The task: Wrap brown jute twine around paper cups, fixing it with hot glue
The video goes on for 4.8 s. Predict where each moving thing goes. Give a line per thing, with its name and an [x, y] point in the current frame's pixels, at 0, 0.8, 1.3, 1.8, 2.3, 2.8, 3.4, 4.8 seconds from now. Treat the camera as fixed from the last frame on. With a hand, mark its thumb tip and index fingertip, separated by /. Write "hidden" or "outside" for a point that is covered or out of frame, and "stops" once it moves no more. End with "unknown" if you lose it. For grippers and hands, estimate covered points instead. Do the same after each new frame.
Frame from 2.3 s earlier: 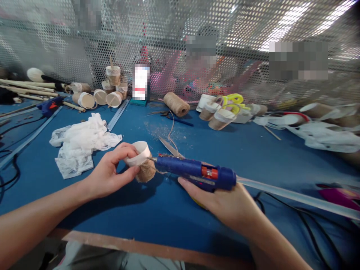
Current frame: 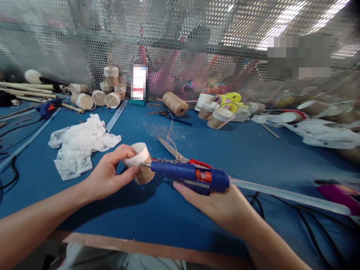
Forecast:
twine-wrapped paper cup: [141, 164] [143, 168] [142, 166] [141, 166] [142, 164] [140, 158] [138, 157] [144, 181]
blue hot glue gun: [194, 175] [200, 167] [200, 169] [197, 174] [198, 168] [208, 139] [207, 142] [217, 151]
left hand: [139, 166]/[136, 170] [136, 169]/[135, 173] [137, 167]/[135, 171] [138, 166]/[136, 169] [137, 166]/[135, 168] [134, 161]/[133, 161] [132, 160]/[133, 158] [137, 178]/[131, 177]
right hand: [176, 182]/[174, 177] [182, 173]/[189, 184] [181, 176]/[182, 181] [178, 179]/[180, 181] [177, 179]/[182, 181] [199, 147]/[208, 155] [203, 143]/[205, 144] [159, 161]/[160, 163]

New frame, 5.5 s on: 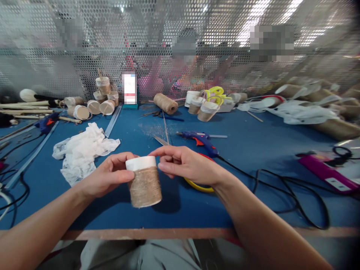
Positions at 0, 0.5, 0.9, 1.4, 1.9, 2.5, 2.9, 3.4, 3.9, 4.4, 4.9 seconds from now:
twine-wrapped paper cup: [143, 181] [143, 183] [144, 185] [145, 185] [145, 181] [137, 172] [137, 175] [135, 178] [133, 161] [140, 166] [144, 162]
blue hot glue gun: [200, 139] [200, 139] [200, 139] [200, 139] [200, 139] [200, 139] [200, 139] [200, 139] [199, 138] [202, 134] [189, 129]
spool of brown jute twine: [166, 103] [166, 103] [166, 103] [166, 103] [166, 103] [166, 103] [167, 105] [169, 104] [174, 110] stops
left hand: [136, 174]/[135, 172] [136, 174]/[136, 172] [138, 178]/[139, 174] [145, 181]/[143, 182] [145, 176]/[142, 180] [130, 164]/[127, 162] [130, 167]/[127, 168] [130, 170]/[127, 170] [131, 163]/[127, 167] [136, 166]/[135, 169] [139, 165]/[139, 167]
right hand: [157, 165]/[149, 160] [158, 170]/[154, 168] [159, 175]/[158, 175] [157, 174]/[156, 177] [155, 169]/[151, 167] [164, 147]/[161, 148] [167, 142]/[157, 141] [157, 162]/[147, 165] [198, 144]/[199, 146] [204, 142]/[206, 142] [177, 149]/[176, 148]

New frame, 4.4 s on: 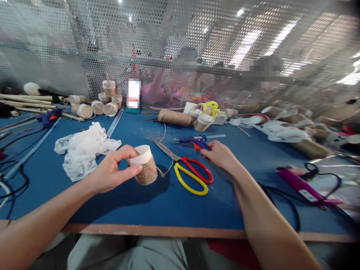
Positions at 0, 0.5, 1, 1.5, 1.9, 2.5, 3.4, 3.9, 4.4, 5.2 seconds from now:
twine-wrapped paper cup: [144, 165] [146, 163] [145, 157] [146, 157] [146, 157] [146, 157] [147, 158] stops
blue hot glue gun: [198, 142] [191, 136] [190, 155] [189, 158] [190, 157] [189, 158] [192, 155] stops
left hand: [140, 165]/[139, 168] [142, 165]/[141, 166] [142, 161]/[141, 161] [142, 161]/[141, 162] [143, 160]/[142, 162] stops
right hand: [199, 150]/[201, 150] [179, 153]/[177, 152] [176, 166]/[176, 169] [178, 164]/[170, 165] [180, 162]/[172, 165] [181, 162]/[173, 168] [181, 162]/[175, 167] [181, 159]/[176, 163] [185, 159]/[180, 164] [183, 161]/[178, 163]

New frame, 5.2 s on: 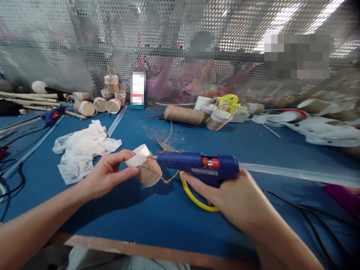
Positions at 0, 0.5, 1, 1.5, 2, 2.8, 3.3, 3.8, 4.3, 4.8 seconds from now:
blue hot glue gun: [201, 164] [200, 166] [201, 165] [201, 166] [200, 166] [195, 173] [201, 163] stops
right hand: [187, 170]/[181, 172] [184, 171]/[178, 173] [187, 169]/[179, 173] [186, 170]/[179, 171] [186, 169]/[178, 172] [181, 177]/[182, 181] [188, 168]/[185, 173] unknown

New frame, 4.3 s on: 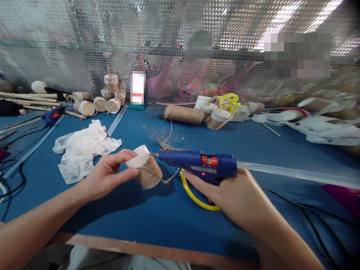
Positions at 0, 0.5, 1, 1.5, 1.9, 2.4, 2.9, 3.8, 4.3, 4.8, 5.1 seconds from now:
blue hot glue gun: [201, 162] [201, 163] [201, 164] [198, 169] [196, 172] [201, 166] [202, 165] [203, 163] [202, 166] [207, 163] [203, 166]
right hand: [190, 166]/[185, 171] [190, 167]/[185, 173] [190, 168]/[186, 176] [186, 172]/[181, 179] [184, 175]/[179, 178] [187, 170]/[180, 170] unknown

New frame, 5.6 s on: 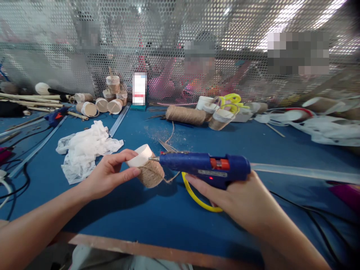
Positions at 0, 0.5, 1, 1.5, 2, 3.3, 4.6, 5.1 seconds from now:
twine-wrapped paper cup: [148, 167] [148, 167] [147, 167] [136, 150] [135, 150] [144, 176] [147, 188] [147, 196]
blue hot glue gun: [209, 166] [206, 162] [211, 146] [212, 140] [205, 146] [203, 150] stops
left hand: [139, 170]/[141, 170] [139, 170]/[141, 171] [139, 170]/[141, 171] [130, 157]/[130, 153] [129, 156]/[129, 154] [141, 177]/[142, 177] [140, 185]/[138, 187] [140, 189]/[136, 192]
right hand: [186, 173]/[187, 178] [190, 168]/[189, 177] [191, 158]/[209, 176] [204, 143]/[209, 151] [205, 148]/[209, 148] [156, 171]/[157, 178] [160, 167]/[164, 177] [158, 170]/[153, 163]

